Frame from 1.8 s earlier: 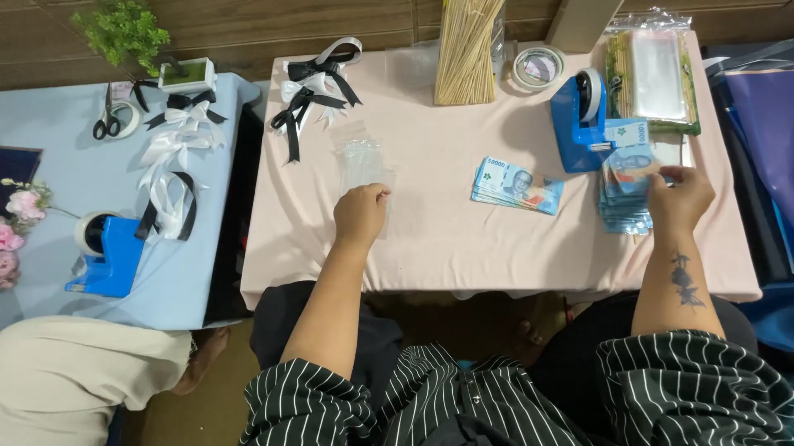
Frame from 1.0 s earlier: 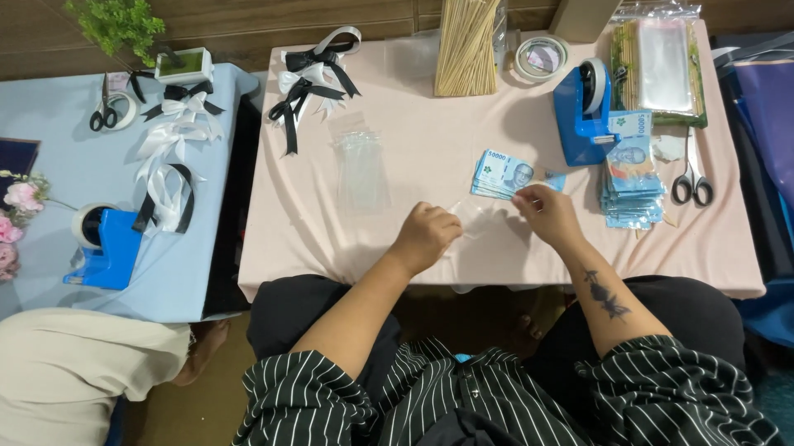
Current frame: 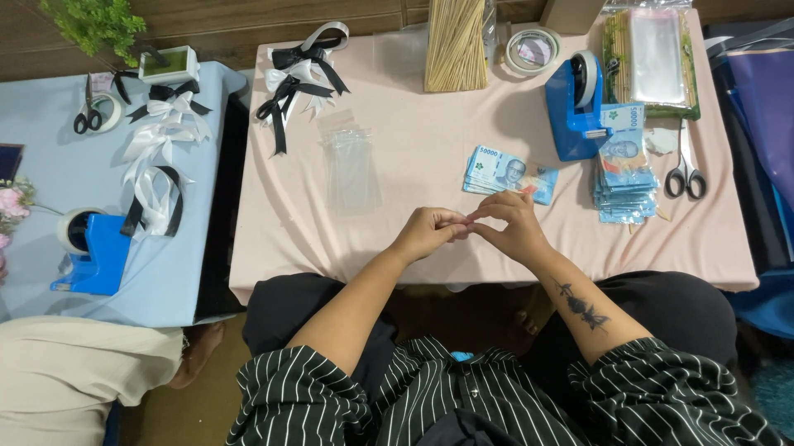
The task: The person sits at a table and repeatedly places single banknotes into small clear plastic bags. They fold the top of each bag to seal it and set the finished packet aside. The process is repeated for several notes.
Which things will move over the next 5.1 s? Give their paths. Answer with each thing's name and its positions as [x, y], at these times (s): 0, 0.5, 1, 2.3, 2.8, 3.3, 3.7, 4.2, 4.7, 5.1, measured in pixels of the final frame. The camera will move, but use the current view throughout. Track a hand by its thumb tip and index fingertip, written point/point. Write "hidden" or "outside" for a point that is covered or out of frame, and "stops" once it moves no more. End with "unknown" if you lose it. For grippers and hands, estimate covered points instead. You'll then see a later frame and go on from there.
small clear plastic bag: [464, 230] [468, 235] [456, 252] [464, 208] [464, 223] [452, 244] [442, 236] [433, 228] stops
left hand: [466, 230]/[471, 221] [466, 238]/[472, 228] [452, 241]/[460, 226] [450, 220]/[438, 182] [460, 220]/[470, 203] [443, 239]/[465, 212] [448, 223]/[448, 213] [440, 214]/[441, 201] stops
right hand: [466, 226]/[472, 220] [482, 215]/[482, 213] [490, 222]/[491, 220] [503, 198]/[503, 205] [487, 204]/[474, 213] [485, 214]/[485, 212] [476, 222]/[476, 215] [529, 189]/[560, 193] [549, 190]/[563, 179] [537, 191]/[537, 181]

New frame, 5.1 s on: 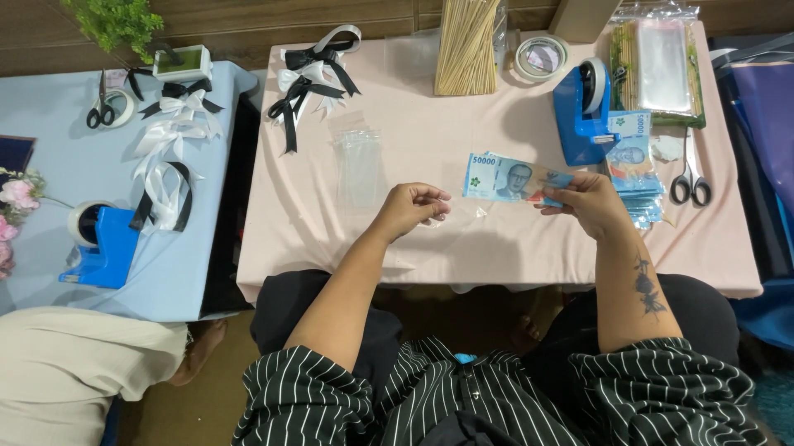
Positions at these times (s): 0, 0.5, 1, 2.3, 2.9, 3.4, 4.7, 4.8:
small clear plastic bag: [442, 225] [439, 226] [431, 244] [434, 229] [432, 244] [433, 243] [435, 232] [435, 232]
blue 50000 banknote: [516, 181] [506, 200] [502, 219] [502, 197] [501, 217] [502, 211] [501, 190] [501, 190]
left hand: [447, 209]/[447, 197] [447, 214]/[446, 202] [451, 230]/[452, 218] [449, 213]/[448, 203] [446, 229]/[448, 218] [450, 231]/[454, 219] [443, 215]/[448, 200] [442, 216]/[447, 200]
right hand: [544, 193]/[544, 183] [537, 209]/[535, 200] [531, 212]/[528, 208] [529, 200]/[527, 191] [532, 210]/[529, 205] [531, 201]/[528, 194] [530, 199]/[527, 186] [530, 198]/[527, 185]

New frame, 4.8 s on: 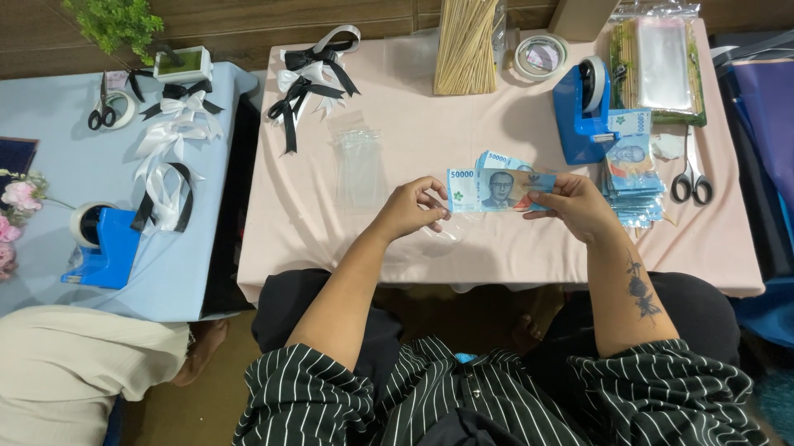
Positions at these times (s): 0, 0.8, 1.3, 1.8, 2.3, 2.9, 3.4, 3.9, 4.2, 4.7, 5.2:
small clear plastic bag: [434, 232] [429, 242] [431, 243] [437, 243] [447, 201] [457, 185] [457, 186] [453, 185] stops
blue 50000 banknote: [500, 190] [498, 220] [492, 222] [481, 228] [470, 200] [464, 187] [462, 188] [455, 186] stops
left hand: [441, 215]/[447, 200] [444, 230]/[448, 220] [448, 230]/[452, 217] [455, 232]/[457, 214] [455, 187]/[445, 157] [467, 192]/[457, 197] [474, 199]/[466, 202] [482, 201]/[466, 200] [486, 210]/[474, 208] [482, 209]/[464, 195] [480, 211]/[462, 192]
right hand: [530, 197]/[526, 185] [526, 215]/[522, 204] [518, 215]/[513, 205] [505, 221]/[499, 210] [497, 206]/[495, 198] [489, 204]/[497, 200] [484, 207]/[491, 202] [488, 208]/[500, 207] [485, 209]/[499, 210] [487, 208]/[503, 200] [489, 205]/[500, 194]

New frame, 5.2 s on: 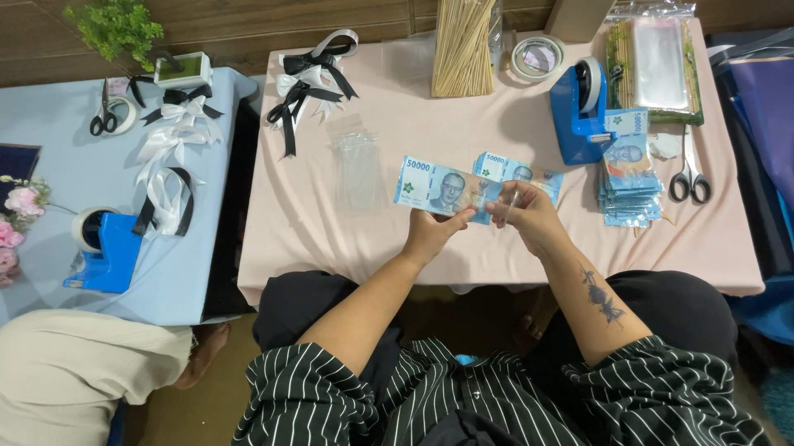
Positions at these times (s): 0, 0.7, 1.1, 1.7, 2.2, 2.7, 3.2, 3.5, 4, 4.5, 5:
small clear plastic bag: [447, 191] [447, 190] [471, 212] [467, 226] stops
blue 50000 banknote: [449, 191] [448, 190] [471, 212] [467, 226] stops
left hand: [476, 213]/[458, 193] [475, 214]/[462, 194] [422, 212]/[427, 211] [437, 245]/[432, 237] [430, 248]/[428, 238] [433, 244]/[428, 237] [486, 234]/[486, 223] [485, 233]/[490, 215] [487, 238]/[495, 210] stops
right hand: [486, 206]/[496, 196] [499, 210]/[499, 199] [517, 214]/[514, 209] [515, 239]/[510, 230] [411, 252]/[434, 215] [476, 242]/[500, 213] [481, 238]/[506, 211] [498, 249]/[530, 219] [483, 237]/[509, 207] stops

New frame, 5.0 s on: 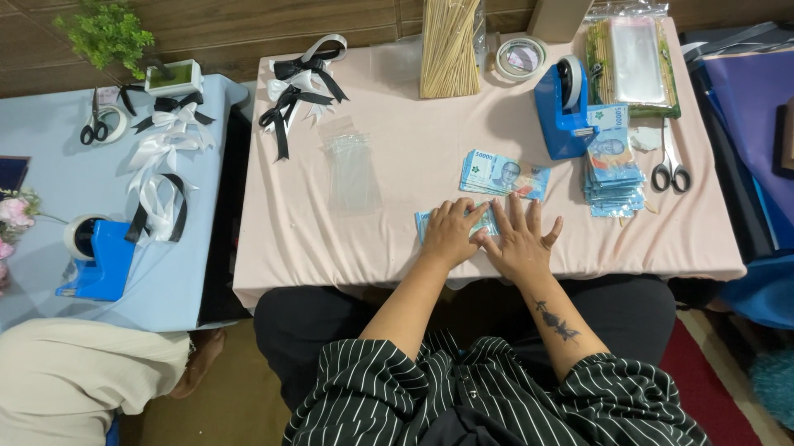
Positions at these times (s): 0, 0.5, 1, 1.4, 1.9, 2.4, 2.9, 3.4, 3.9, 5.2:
small clear plastic bag: [458, 223] [458, 223] [457, 225] [456, 224] [457, 223] [456, 223] [463, 234] [472, 241] [641, 154] [609, 142]
blue 50000 banknote: [458, 223] [458, 223] [457, 225] [456, 224] [457, 223] [456, 223] [463, 234] [472, 241] [641, 154] [609, 142]
small clear plastic bag: hidden hidden hidden hidden hidden hidden hidden hidden [352, 175] [438, 238]
left hand: [485, 233]/[488, 206] [483, 233]/[493, 199] [483, 233]/[489, 205] [478, 231]/[488, 205] [484, 234]/[487, 205] [480, 246]/[479, 201] [441, 255]/[446, 244] [446, 242]/[437, 226] [400, 233]/[400, 231] [421, 253]/[425, 248]
right hand: [478, 235]/[496, 204] [476, 235]/[494, 202] [472, 245]/[494, 203] [474, 266]/[486, 222] [480, 272]/[489, 236] [479, 269]/[492, 235] [486, 249]/[497, 228] [498, 249]/[507, 249] [636, 176]/[644, 178] [560, 218]/[564, 213]

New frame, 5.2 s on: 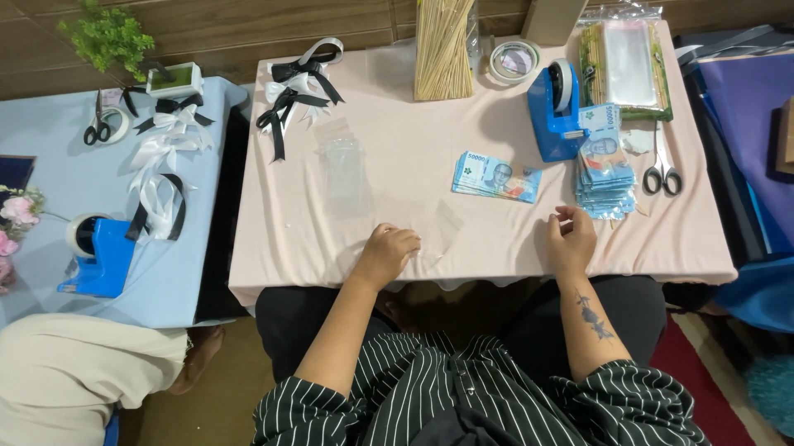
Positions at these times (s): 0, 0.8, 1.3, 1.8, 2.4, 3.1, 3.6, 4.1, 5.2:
small clear plastic bag: [432, 238] [445, 237] [454, 242] [434, 222] [426, 232] [448, 229] [436, 231] [425, 220] [420, 229]
blue 50000 banknote: [499, 176] [499, 176] [499, 176] [499, 176] [499, 176] [499, 176] [499, 176] [503, 179] [494, 210]
left hand: [416, 253]/[420, 248] [450, 251]/[452, 234] [449, 255]/[454, 238] [443, 211]/[437, 187] [442, 207]/[438, 186] [455, 233]/[467, 199] [443, 225]/[447, 212] [436, 212]/[439, 197] [434, 219]/[437, 204]
right hand: [554, 219]/[558, 214] [466, 232]/[469, 230] [486, 224]/[485, 226] [475, 207]/[475, 213] [479, 204]/[477, 208] [474, 209]/[473, 202] [459, 215]/[464, 214] [521, 193]/[547, 191] [510, 223]/[511, 218]

